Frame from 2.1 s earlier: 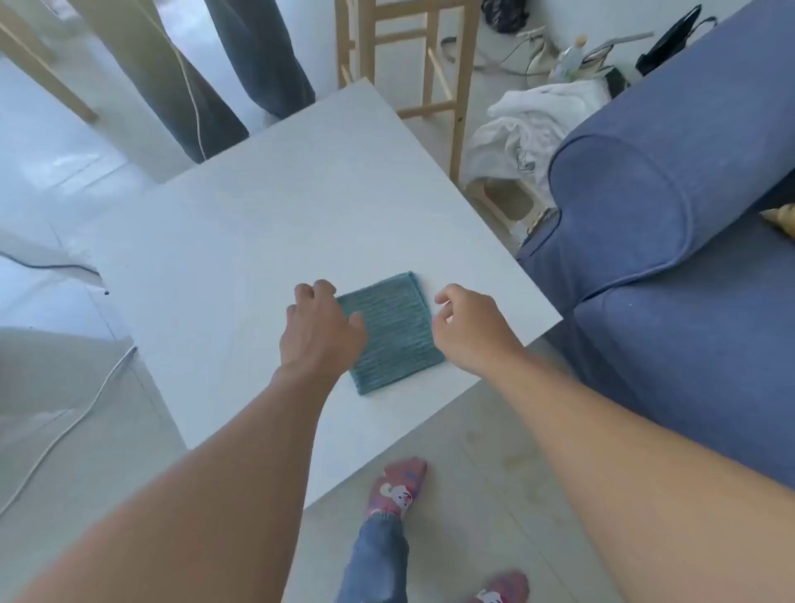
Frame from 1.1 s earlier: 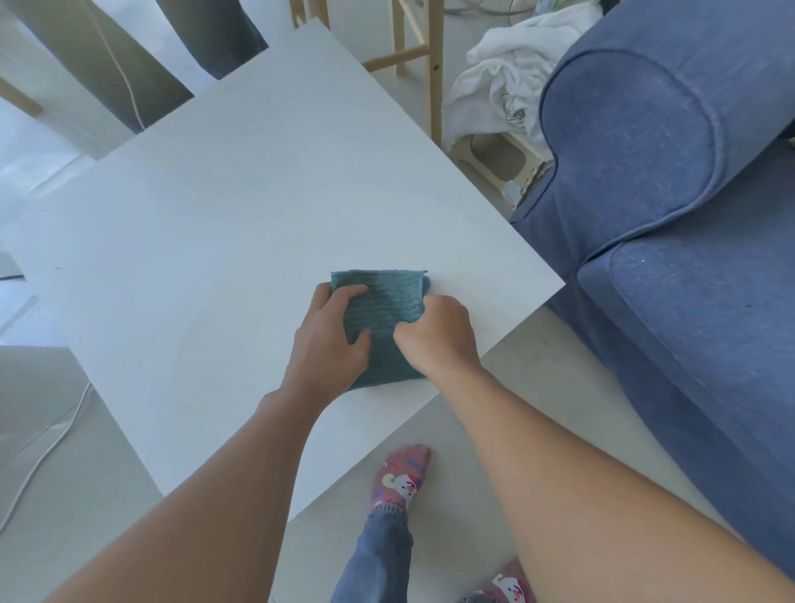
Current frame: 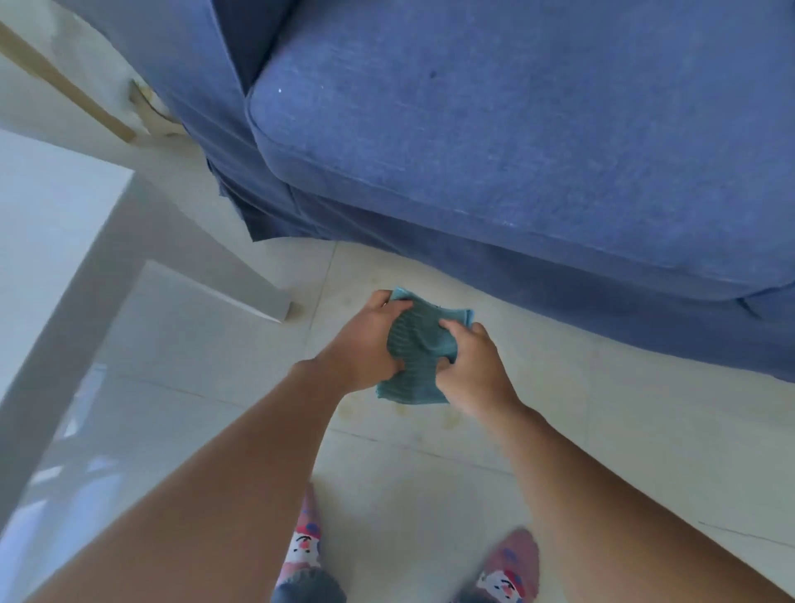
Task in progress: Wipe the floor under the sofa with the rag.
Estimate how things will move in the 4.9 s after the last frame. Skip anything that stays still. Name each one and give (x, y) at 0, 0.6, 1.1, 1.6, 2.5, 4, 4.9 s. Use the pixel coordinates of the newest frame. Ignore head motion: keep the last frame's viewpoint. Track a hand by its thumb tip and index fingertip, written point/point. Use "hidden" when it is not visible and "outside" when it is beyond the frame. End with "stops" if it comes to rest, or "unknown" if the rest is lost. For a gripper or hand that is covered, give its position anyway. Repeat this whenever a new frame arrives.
teal rag: (422, 348) (487, 321) (500, 329) (505, 349) (520, 369) (513, 451) (476, 445)
left hand: (401, 361)/(410, 299) (475, 328)/(489, 301) (490, 335)/(501, 309) (480, 358)/(499, 318) (445, 372)/(480, 308) (421, 386)/(465, 327) (421, 378)/(458, 326)
right hand: (445, 357)/(440, 317) (496, 339)/(500, 313) (518, 343)/(510, 326) (511, 345)/(526, 325) (502, 358)/(518, 334) (491, 437)/(515, 419) (456, 428)/(483, 413)

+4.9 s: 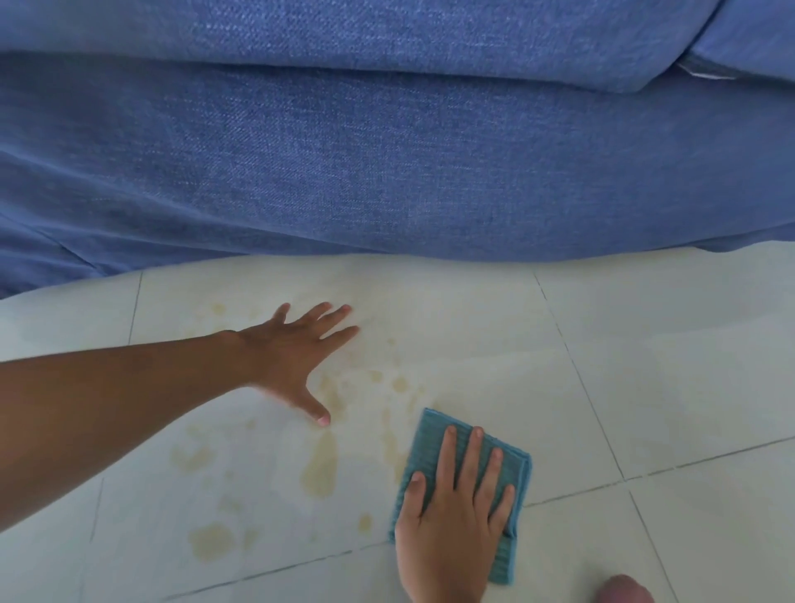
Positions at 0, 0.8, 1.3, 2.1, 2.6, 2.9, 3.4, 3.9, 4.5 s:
teal rag: (461, 492) (445, 357) (400, 319) (350, 308) (425, 356) (444, 425) (405, 535) (427, 433) (369, 344)
left hand: (328, 422)/(357, 323) (220, 462)/(250, 345) (211, 465)/(222, 352) (204, 467)/(215, 354) (202, 471)/(216, 356) (203, 470)/(219, 357) (204, 480)/(214, 361) (171, 533)/(187, 384) (166, 531)/(142, 401)
right hand: (418, 480)/(448, 435) (414, 354)/(421, 311) (369, 317)/(375, 278) (318, 314)/(316, 274) (394, 357)/(403, 314) (406, 423)/(427, 378) (351, 525)/(386, 471) (390, 424)/(418, 378) (336, 345)/(343, 301)

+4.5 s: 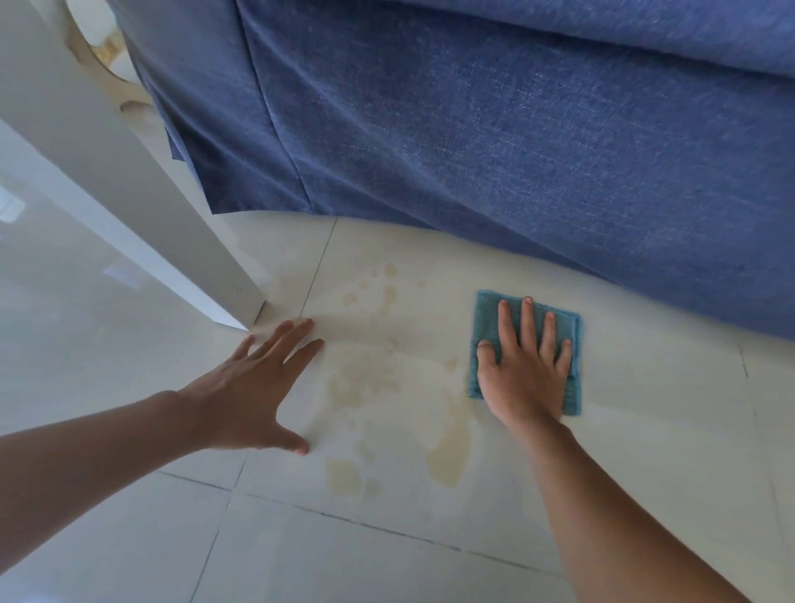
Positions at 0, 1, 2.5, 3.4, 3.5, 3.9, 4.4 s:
teal rag: (525, 353) (358, 290) (358, 492) (510, 480) (510, 464) (499, 419) (447, 382)
left hand: (317, 450)/(321, 331) (285, 464)/(297, 351) (293, 478)/(347, 346) (292, 469)/(360, 341) stops
right hand: (491, 342)/(510, 301) (317, 288)/(325, 247) (306, 514)/(325, 446) (465, 467)/(499, 417) (465, 450)/(498, 404) (459, 406)/(487, 363) (408, 372)/(428, 330)

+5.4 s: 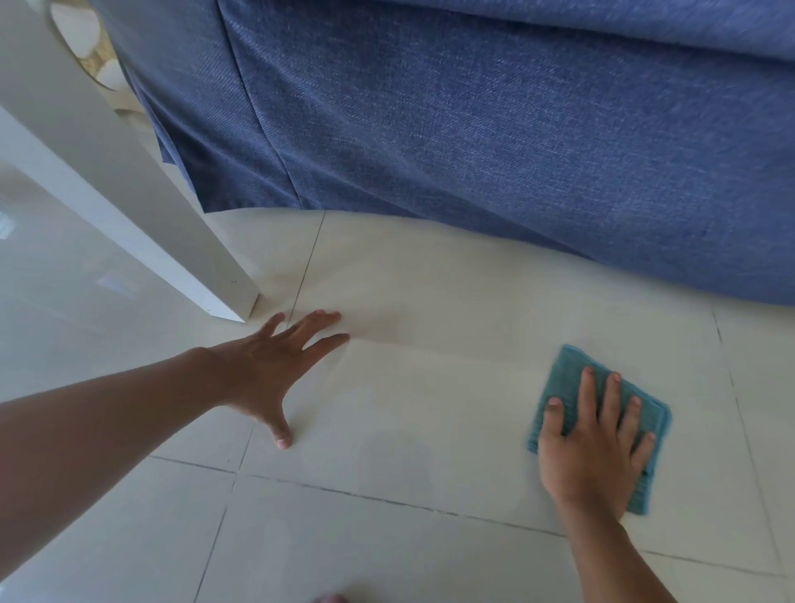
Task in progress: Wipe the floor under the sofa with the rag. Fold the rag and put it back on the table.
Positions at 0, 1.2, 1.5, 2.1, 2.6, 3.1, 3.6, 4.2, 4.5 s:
teal rag: (599, 429) (375, 347) (370, 344) (308, 375) (298, 423) (298, 427) (351, 322) (366, 408) (367, 407)
left hand: (292, 446)/(350, 326) (261, 410)/(262, 334) (260, 421)/(262, 341) (227, 395)/(238, 337) (261, 379)/(265, 354) (264, 385)/(274, 366) (323, 292)/(330, 283) (346, 378)/(340, 367) (337, 374)/(307, 360)
right hand: (560, 407)/(593, 378) (330, 344)/(354, 300) (326, 341)/(350, 297) (257, 384)/(273, 331) (275, 425)/(267, 385) (329, 375)/(317, 363) (397, 293)/(387, 286) (406, 369)/(410, 381) (402, 382)/(419, 397)

